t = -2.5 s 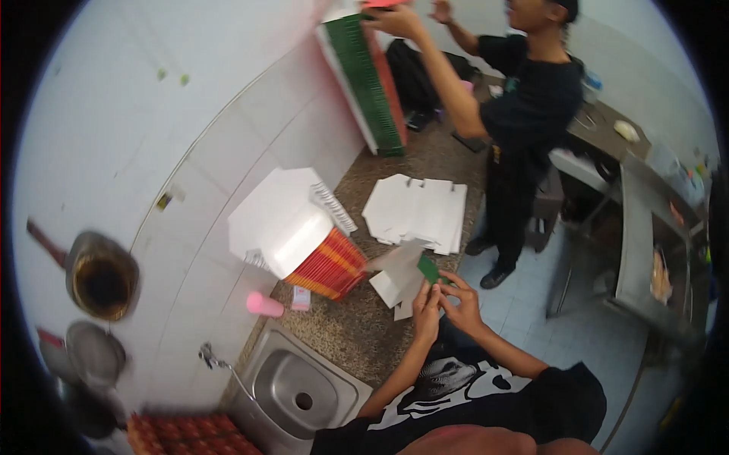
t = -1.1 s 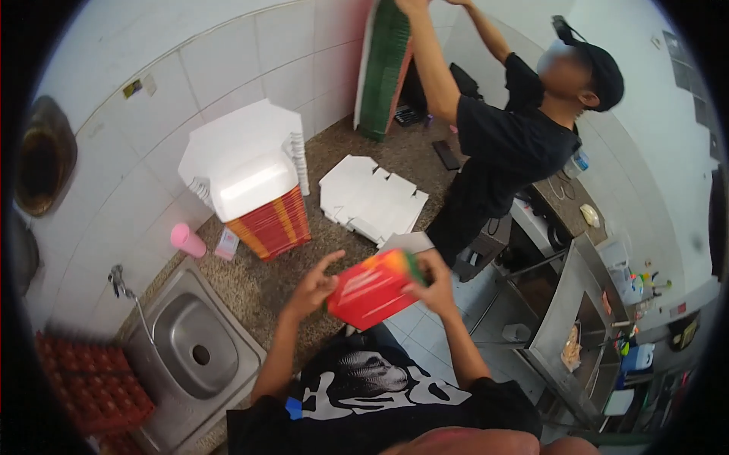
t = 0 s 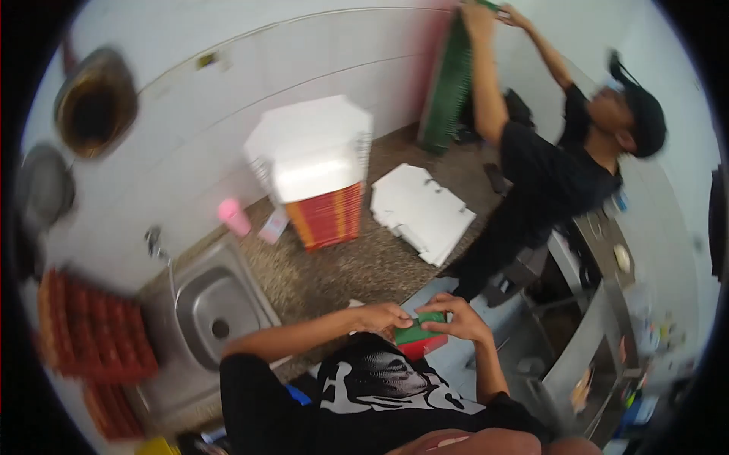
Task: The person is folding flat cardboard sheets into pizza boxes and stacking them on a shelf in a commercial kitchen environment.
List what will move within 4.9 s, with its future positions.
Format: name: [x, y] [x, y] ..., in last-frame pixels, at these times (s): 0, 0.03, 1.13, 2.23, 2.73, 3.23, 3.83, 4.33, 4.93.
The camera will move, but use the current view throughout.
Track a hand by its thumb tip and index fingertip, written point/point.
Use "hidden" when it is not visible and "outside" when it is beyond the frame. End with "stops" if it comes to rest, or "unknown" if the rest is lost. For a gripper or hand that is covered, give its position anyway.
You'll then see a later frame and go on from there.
red and green cardboard pizza box: [419, 334] [419, 332] [382, 253] [371, 273] [405, 274] [426, 322] [408, 272] [429, 283] [317, 152]
left hand: [415, 325]/[415, 335] [413, 322]/[413, 332] [387, 270]/[393, 267] [368, 272]/[383, 270] [369, 274]/[395, 279] [377, 287]/[400, 279] [399, 311]/[393, 255] [403, 322]/[397, 246] [318, 218]/[312, 208]
right hand: [429, 322]/[424, 308] [430, 319]/[425, 304] [411, 297]/[416, 281] [392, 297]/[391, 283] [414, 283]/[428, 274] [433, 273]/[431, 268] [448, 263]/[446, 248] [423, 288]/[416, 280] [359, 152]/[367, 144]

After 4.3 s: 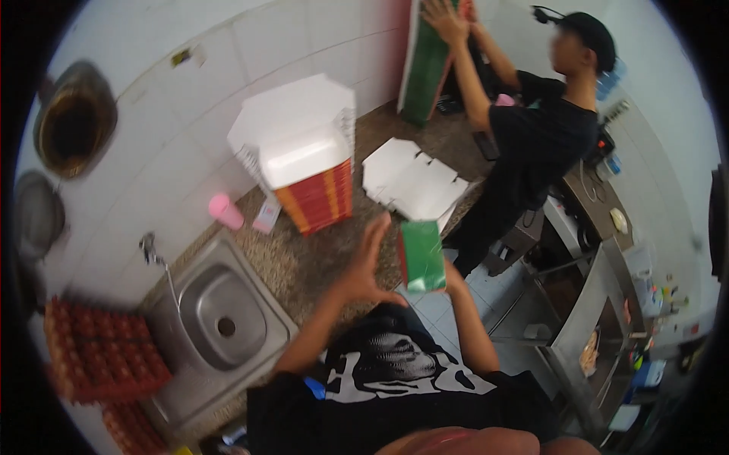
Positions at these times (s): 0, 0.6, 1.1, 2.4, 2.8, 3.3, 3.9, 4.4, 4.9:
red and green cardboard pizza box: [423, 255] [288, 140] [303, 153] [305, 148] [311, 132] [299, 133] stops
left hand: [402, 297]/[384, 221] [302, 204]/[294, 195] [305, 205]/[293, 204] [319, 203]/[287, 177] [299, 171]/[275, 159] [257, 145]/[262, 137] [261, 175]/[253, 164] [335, 296]/[331, 287] [345, 282]/[342, 275]
right hand: [417, 261]/[409, 254] [334, 133]/[341, 124] [345, 128]/[353, 115] [291, 188]/[298, 178] [338, 103]/[352, 109] [342, 112]/[346, 126] [375, 152]/[380, 152] [406, 220]/[410, 208] [415, 211]/[415, 208]

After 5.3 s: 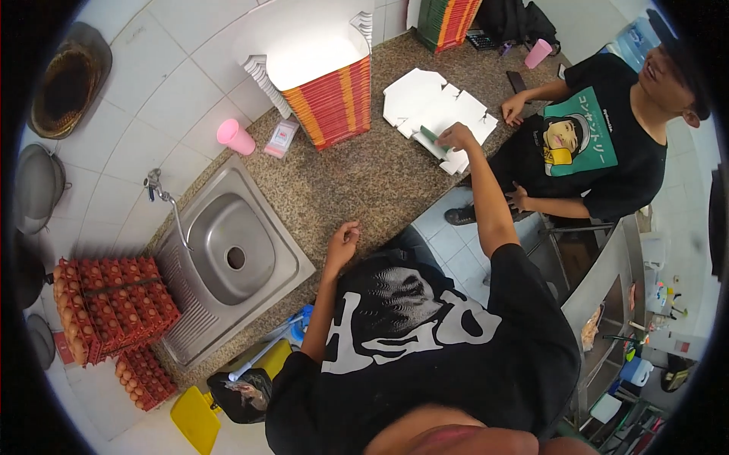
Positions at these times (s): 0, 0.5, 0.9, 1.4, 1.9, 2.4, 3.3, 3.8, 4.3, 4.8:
red and green cardboard pizza box: [439, 116] [438, 117] [435, 117] [435, 115] [436, 115] [440, 118] [436, 123] [441, 120] [453, 81] [409, 138]
left hand: [357, 230]/[357, 223] [346, 223]/[350, 223] [346, 223]/[350, 222] [347, 224]/[350, 223] [346, 224]/[350, 223] [346, 223]/[349, 222] [417, 154]/[411, 153] [417, 155]/[413, 154] [432, 141]/[418, 132] [360, 190]/[357, 183]
right hand: [438, 145]/[441, 141] [426, 156]/[433, 142] [423, 152]/[424, 134] [423, 144]/[420, 132] [429, 139]/[425, 129] [434, 138]/[440, 136] [421, 158]/[419, 156] [424, 156]/[422, 156] [475, 118]/[476, 112] [453, 180]/[462, 168]

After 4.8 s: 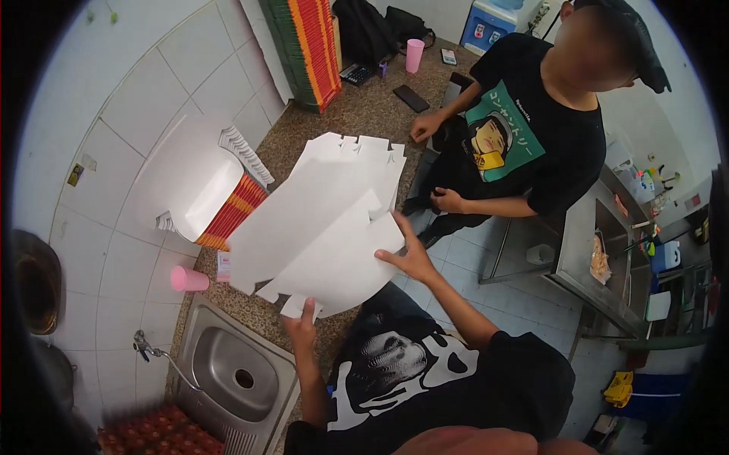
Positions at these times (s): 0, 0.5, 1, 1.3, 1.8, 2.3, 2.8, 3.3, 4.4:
red and green cardboard pizza box: [319, 239] [339, 240] [331, 259] [338, 228] [340, 246] [322, 239] [378, 268] [368, 317] [349, 265]
left hand: [308, 294]/[304, 287] [328, 275]/[325, 267] [351, 257]/[353, 251] [357, 254]/[362, 248] [356, 251]/[365, 243] [360, 257]/[371, 246] [350, 281]/[360, 278] [338, 305]/[333, 292] [328, 308]/[322, 291]
right hand: [383, 243]/[386, 226] [369, 317]/[352, 293] [387, 298]/[384, 282] [383, 285]/[381, 270] [388, 274]/[382, 257] [379, 273]/[376, 255] [389, 261]/[376, 246] [358, 310]/[345, 295] [396, 253]/[403, 230]

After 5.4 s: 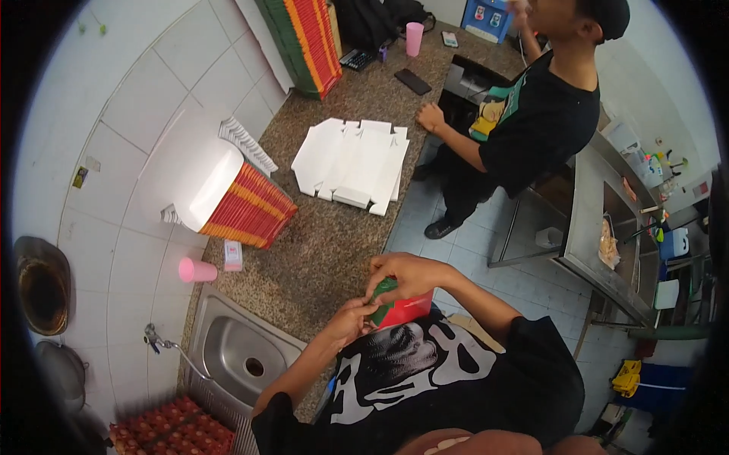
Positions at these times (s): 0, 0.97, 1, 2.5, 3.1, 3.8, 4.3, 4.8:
red and green cardboard pizza box: [399, 305] [375, 273] [376, 272] [351, 253] [312, 249] [336, 240] [349, 252] [354, 214]
left hand: [375, 302]/[381, 303] [351, 260]/[361, 265] [350, 258]/[359, 263] [348, 254]/[350, 244] [316, 257]/[323, 244] [317, 261]/[333, 250] [348, 293]/[322, 256] [388, 292]/[323, 233]
right hand: [383, 303]/[367, 294] [361, 248]/[356, 246] [360, 249]/[355, 246] [363, 251]/[360, 230] [348, 259]/[343, 240] [356, 247]/[367, 234] [388, 202]/[370, 202] [376, 207]/[357, 206]

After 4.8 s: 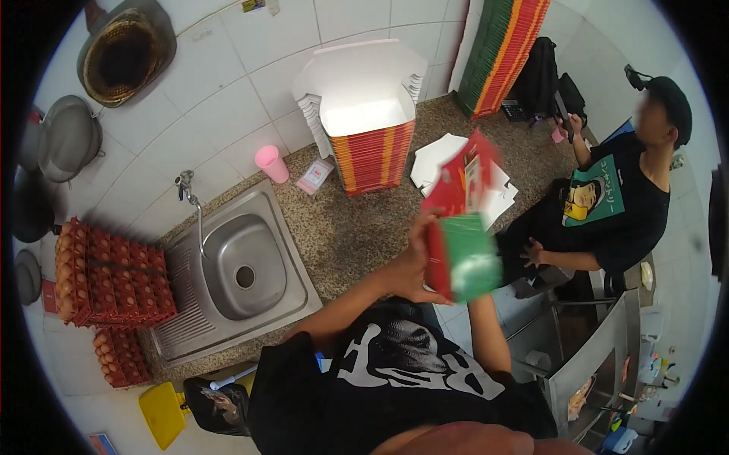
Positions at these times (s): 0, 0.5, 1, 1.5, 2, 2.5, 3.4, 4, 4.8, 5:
red and green cardboard pizza box: [461, 227] [358, 88] [377, 99] [377, 99] [378, 97] [380, 101] [375, 101] [372, 89] stops
left hand: [445, 302]/[445, 223] [344, 149]/[339, 125] [370, 150]/[354, 148] [374, 155]/[361, 147] [375, 159]/[347, 130] [384, 157]/[349, 125] [384, 158]/[348, 129] [339, 93]/[331, 98] [329, 92]/[318, 89] [328, 91]/[318, 88]
right hand: [473, 234]/[457, 222] [400, 87]/[400, 75] [414, 84]/[417, 78] [374, 149]/[378, 142] [350, 124]/[358, 117] [358, 120]/[366, 117] [351, 132]/[362, 133] [414, 64]/[424, 82] [413, 77]/[417, 82] [413, 76]/[414, 77]

